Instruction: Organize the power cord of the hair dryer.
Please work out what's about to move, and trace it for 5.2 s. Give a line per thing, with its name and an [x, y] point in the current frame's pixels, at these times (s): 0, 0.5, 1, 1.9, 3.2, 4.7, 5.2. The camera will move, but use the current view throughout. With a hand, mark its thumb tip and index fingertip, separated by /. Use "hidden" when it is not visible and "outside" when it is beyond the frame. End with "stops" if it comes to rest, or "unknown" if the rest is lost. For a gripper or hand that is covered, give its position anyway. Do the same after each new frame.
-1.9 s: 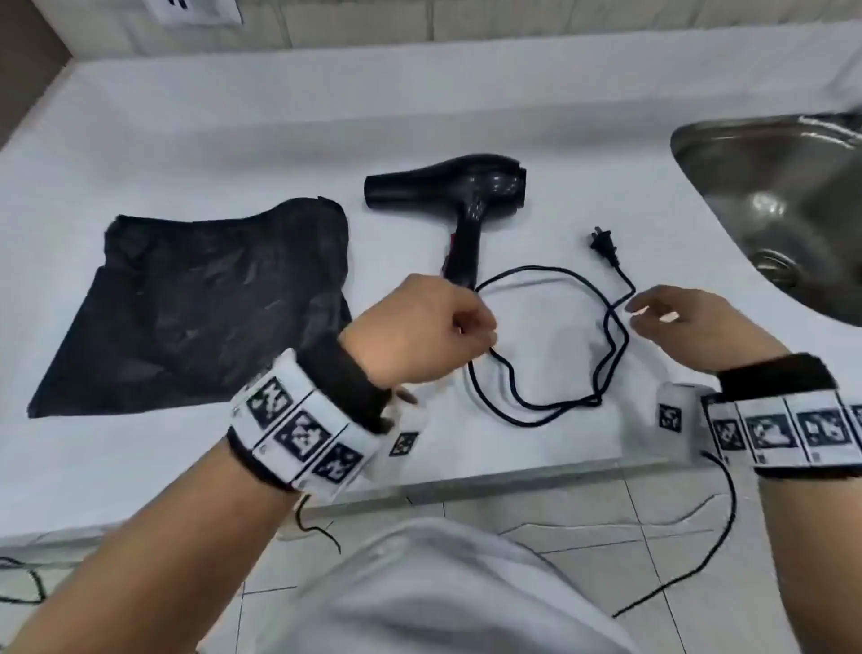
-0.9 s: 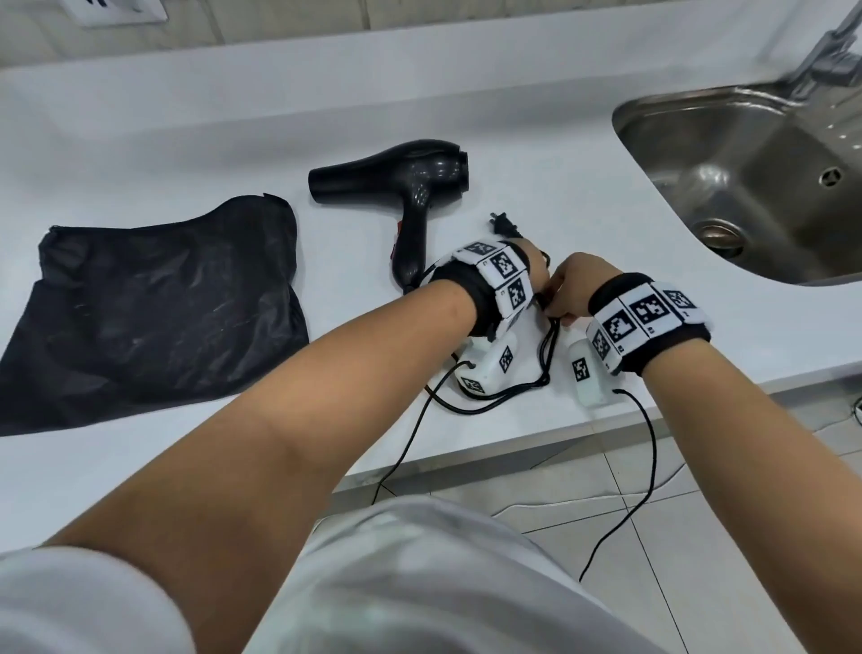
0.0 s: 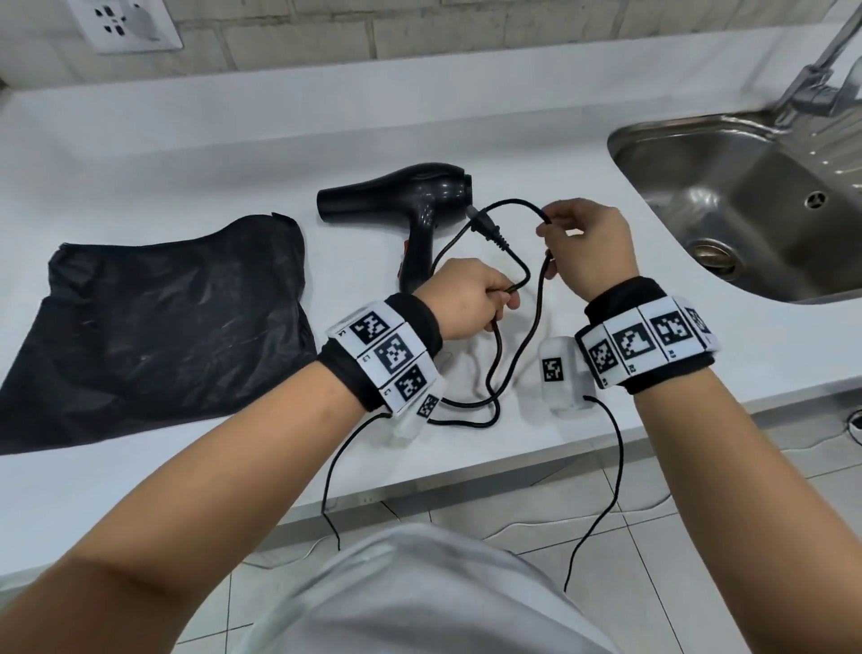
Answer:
black power cord with plug: [512, 303] [497, 309] [467, 315] [462, 322] [459, 340] [416, 293] [415, 294]
left hand: [503, 288]/[515, 304] [492, 264]/[491, 206] [455, 240]/[463, 230] [466, 249]/[458, 196] [373, 383]/[397, 377] [312, 172]/[335, 207] [355, 264]/[363, 265]
right hand: [552, 224]/[541, 212] [513, 249]/[502, 233] [536, 249]/[521, 263] [469, 291]/[483, 309] [491, 334]/[470, 341] [496, 320]/[500, 338] [484, 323]/[482, 342]

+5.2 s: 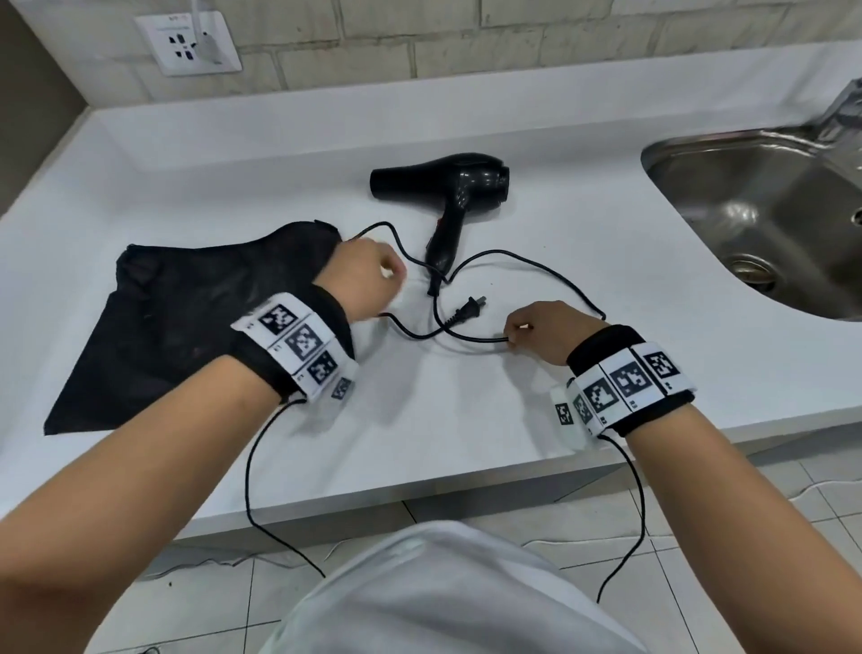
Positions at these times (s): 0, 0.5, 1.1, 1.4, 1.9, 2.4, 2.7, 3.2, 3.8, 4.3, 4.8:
black hair dryer: [453, 187] [453, 187] [453, 187] [453, 187] [453, 187] [453, 187] [453, 187] [449, 175] [431, 163] [441, 163] [449, 138]
black power cord with plug: [451, 297] [459, 284] [468, 275] [473, 274] [498, 308] [490, 310] [473, 273] [519, 210] [516, 177] [538, 208] [567, 181]
left hand: [395, 267]/[402, 269] [405, 336]/[406, 353] [417, 251]/[419, 270] [438, 244]/[442, 259] [464, 282]/[475, 278] [424, 351]/[426, 356] [450, 262]/[448, 271] [443, 151]/[448, 169] [415, 126]/[420, 142] [420, 110]/[428, 130] [448, 81]/[461, 114]
right hand: [516, 329]/[514, 347] [533, 305]/[527, 322] [532, 248]/[507, 251] [540, 246]/[539, 240] [567, 273]/[582, 264] [482, 340]/[491, 336] [481, 280]/[474, 297] [419, 271]/[433, 252] [557, 185]/[547, 196] [525, 236]/[522, 235] [423, 241]/[413, 188]

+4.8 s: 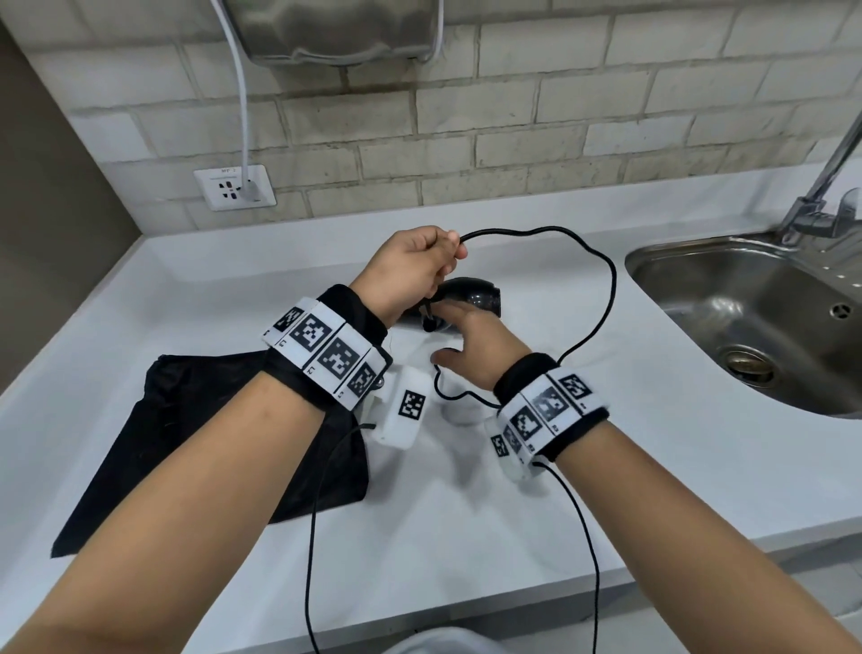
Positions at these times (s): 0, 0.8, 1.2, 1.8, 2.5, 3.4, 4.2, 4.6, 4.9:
black hair dryer: [458, 294] [450, 338] [451, 331] [450, 329] [449, 338] [453, 330] [448, 339] stops
black power cord with plug: [559, 310] [537, 264] [504, 274] [463, 269] [452, 267] [463, 239] [454, 240] [480, 249] [476, 248]
left hand: [453, 233]/[465, 259] [428, 161]/[438, 188] [438, 156]/[445, 189] [424, 183]/[452, 175] [444, 157]/[455, 179] [432, 179]/[468, 191] [462, 200]/[476, 209] [470, 183]/[496, 249] [469, 202]/[476, 244]
right hand: [433, 355]/[423, 308] [435, 261]/[427, 235] [502, 196]/[512, 137] [469, 291]/[464, 287] [458, 261]/[451, 270] [499, 257]/[482, 243] [463, 265]/[457, 280] [474, 210]/[485, 218] [498, 224]/[488, 230]

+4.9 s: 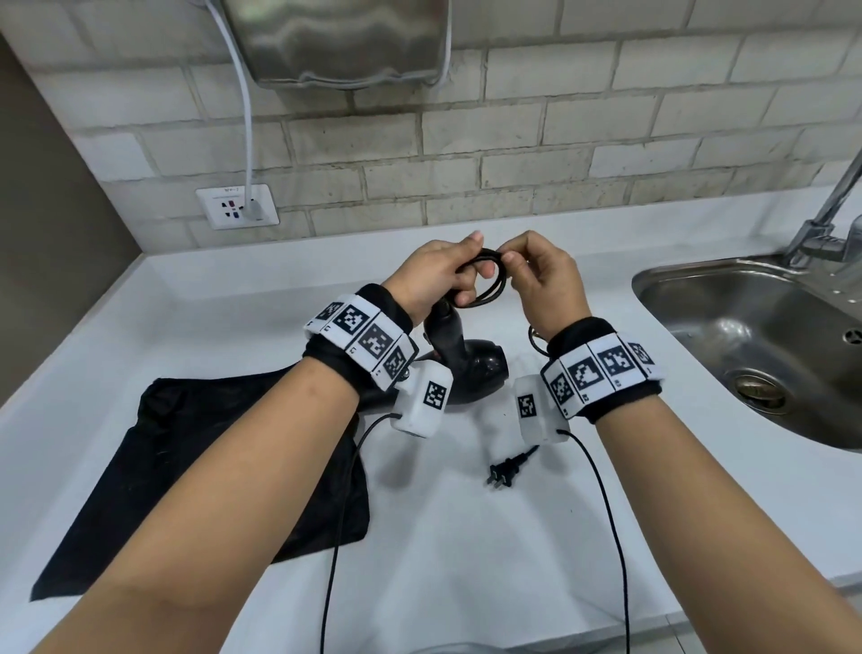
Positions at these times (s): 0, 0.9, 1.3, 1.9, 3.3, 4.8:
black power cord with plug: [485, 276] [449, 267] [466, 262] [478, 260] [481, 271] [491, 245]
left hand: [479, 230]/[487, 274] [427, 220]/[452, 220] [469, 238]/[482, 240] [465, 213]/[488, 258] [454, 221]/[452, 241] [449, 216]/[445, 235]
right hand: [508, 251]/[498, 257] [485, 325]/[478, 340] [485, 292]/[468, 295] [496, 233]/[477, 220] [541, 458]/[575, 455] [515, 243]/[508, 250]

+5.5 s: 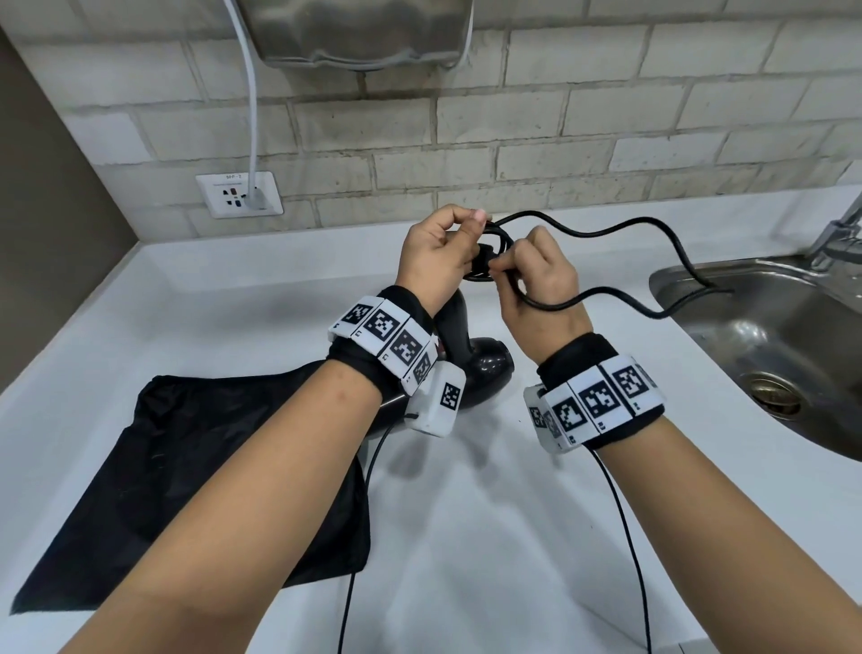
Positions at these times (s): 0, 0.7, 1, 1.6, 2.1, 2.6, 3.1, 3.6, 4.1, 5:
black power cord with plug: [512, 253] [514, 251] [508, 241] [484, 236] [468, 232] [470, 238] [465, 243] [471, 247] [473, 257] [468, 246]
left hand: [476, 214]/[485, 227] [480, 216]/[492, 222] [470, 209]/[488, 221] [449, 202]/[475, 204] [437, 203]/[457, 185] [439, 213]/[456, 193] [437, 173]/[455, 201] [464, 202]/[462, 206] [482, 239]/[482, 225] [474, 223]/[480, 227]
right hand: [503, 263]/[496, 267] [494, 245]/[491, 222] [478, 257]/[488, 253] [499, 319]/[496, 299] [505, 309]/[498, 307] [481, 288]/[467, 275] [484, 269]/[469, 281] [491, 257]/[473, 252] [490, 237]/[478, 257] [471, 195]/[465, 206]

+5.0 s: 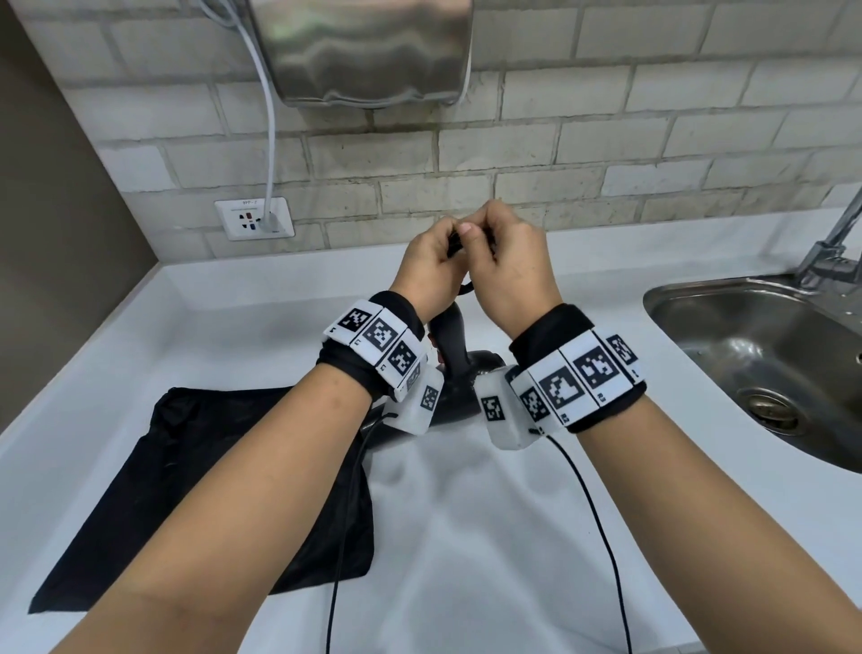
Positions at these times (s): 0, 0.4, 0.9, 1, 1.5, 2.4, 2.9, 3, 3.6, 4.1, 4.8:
black power cord with plug: [466, 263] [480, 267] [472, 266] [468, 263] [469, 260] [470, 264] [477, 270] [478, 270] [476, 272] [483, 281] [484, 283]
left hand: [472, 243]/[478, 246] [474, 246]/[486, 249] [489, 241]/[489, 251] [482, 240]/[480, 249] [453, 215]/[467, 245] [464, 231]/[465, 243] [467, 231]/[470, 244] stops
right hand: [468, 217]/[463, 227] [494, 191]/[483, 223] [481, 210]/[474, 244] [478, 237]/[467, 262] [469, 260]/[453, 266] [520, 336]/[500, 313] [602, 408]/[610, 406] [602, 412]/[608, 419] [592, 389]/[572, 388] [559, 296]/[537, 296] [509, 282]/[505, 274]

